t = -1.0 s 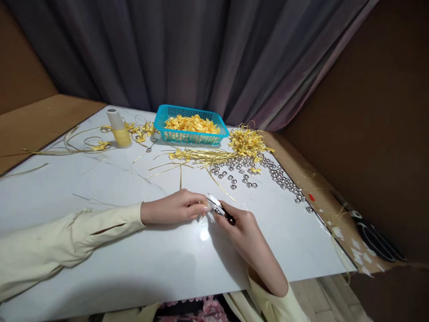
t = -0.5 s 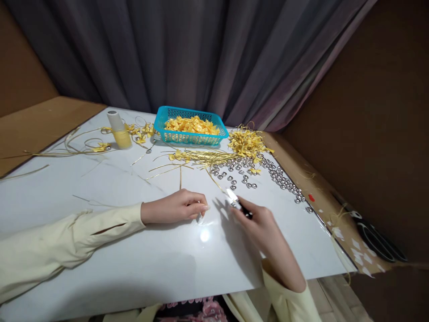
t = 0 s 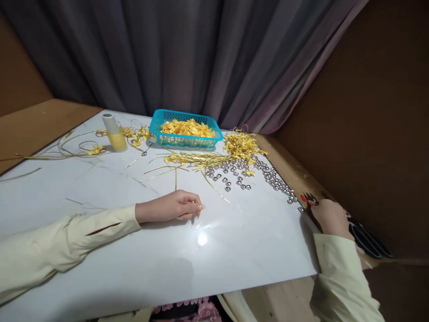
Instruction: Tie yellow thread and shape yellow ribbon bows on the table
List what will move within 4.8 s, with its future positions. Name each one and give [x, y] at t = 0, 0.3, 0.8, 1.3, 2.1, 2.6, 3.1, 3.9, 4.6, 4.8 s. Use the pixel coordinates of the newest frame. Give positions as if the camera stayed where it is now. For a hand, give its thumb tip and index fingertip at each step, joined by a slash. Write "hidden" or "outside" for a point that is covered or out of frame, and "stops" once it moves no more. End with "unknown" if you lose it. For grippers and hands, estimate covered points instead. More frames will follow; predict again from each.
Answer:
black-handled thread snips: [313, 200] [320, 210] stops
small yellow ribbon bow with thread: [200, 206] [200, 207] [202, 210] [203, 203] [200, 201] [201, 202] [206, 202] [206, 211] stops
left hand: [208, 207]/[197, 218] [207, 208]/[196, 218] [209, 209]/[197, 220] [207, 199]/[198, 209] [205, 194]/[198, 205] [204, 195]/[199, 208] [207, 198]/[207, 209] [203, 213]/[204, 215] [208, 208]/[206, 214] [207, 206]/[205, 212]
right hand: [308, 191]/[311, 203] [239, 210]/[243, 190] [217, 212]/[210, 221] [207, 204]/[209, 215] [209, 204]/[211, 219] [209, 205]/[212, 218] [207, 205]/[209, 218] [210, 213]/[208, 217] [208, 211]/[203, 215] [209, 210]/[207, 216]

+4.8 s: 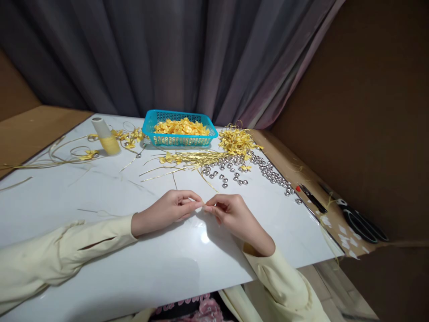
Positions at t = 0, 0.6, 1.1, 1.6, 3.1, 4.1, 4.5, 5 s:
small yellow ribbon bow with thread: [203, 206] [203, 205] [201, 206] [202, 206] [200, 202] [199, 200] [200, 200] [197, 196]
left hand: [204, 204]/[202, 210] [199, 204]/[201, 212] [200, 203]/[200, 211] [198, 205]/[201, 210] [196, 201]/[198, 208] [200, 198]/[196, 210] [201, 196]/[192, 212] [201, 193]/[195, 208]
right hand: [206, 207]/[204, 214] [206, 207]/[199, 212] [214, 211]/[205, 214] [209, 211]/[204, 214] [204, 208]/[202, 197] [204, 202]/[195, 203] [206, 201]/[195, 202] [210, 200]/[201, 199]

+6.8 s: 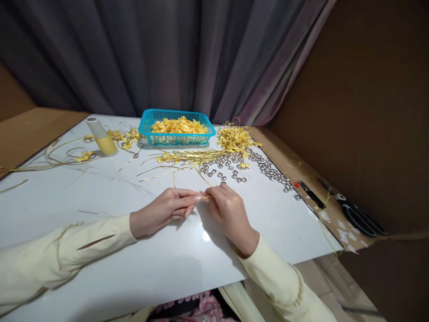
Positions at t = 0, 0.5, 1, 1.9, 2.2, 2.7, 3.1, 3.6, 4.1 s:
small yellow ribbon bow with thread: [204, 197] [204, 198] [201, 194] [196, 203] [201, 208] [200, 204] stops
left hand: [202, 200]/[207, 205] [200, 199]/[206, 201] [198, 195]/[204, 198] [198, 203]/[195, 214] [201, 212]/[201, 216] [201, 199]/[200, 208] stops
right hand: [207, 194]/[205, 200] [208, 199]/[210, 197] [204, 195]/[204, 202] [206, 215]/[200, 211] [211, 212]/[205, 214] [199, 208]/[194, 210] [200, 205]/[200, 216] [202, 205]/[194, 209] [204, 203]/[195, 209]

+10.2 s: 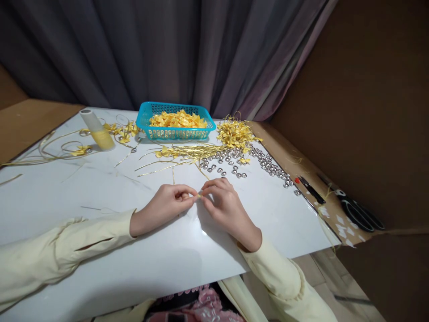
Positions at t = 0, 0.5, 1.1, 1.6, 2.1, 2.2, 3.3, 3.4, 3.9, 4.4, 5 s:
right hand: [203, 197]/[200, 200] [205, 197]/[202, 196] [203, 197]/[200, 200] [200, 202]/[196, 193] [208, 202]/[202, 178] [202, 204]/[198, 179] [205, 193]/[206, 207] [201, 194]/[199, 205] [198, 199]/[201, 206] [195, 200]/[204, 200] [196, 202]/[203, 198]

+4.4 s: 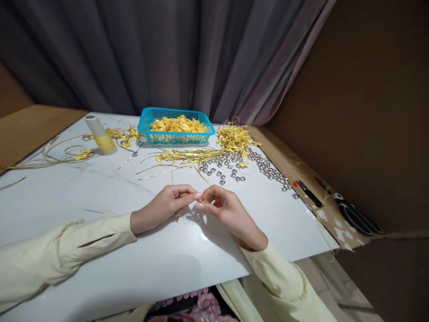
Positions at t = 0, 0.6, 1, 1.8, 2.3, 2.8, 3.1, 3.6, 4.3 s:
right hand: [195, 203]/[203, 204] [196, 205]/[203, 201] [193, 204]/[202, 203] [199, 202]/[193, 201] [199, 203]/[193, 210] [200, 207]/[196, 215] [198, 206]/[193, 206] [200, 203]/[193, 207] [201, 199]/[198, 204]

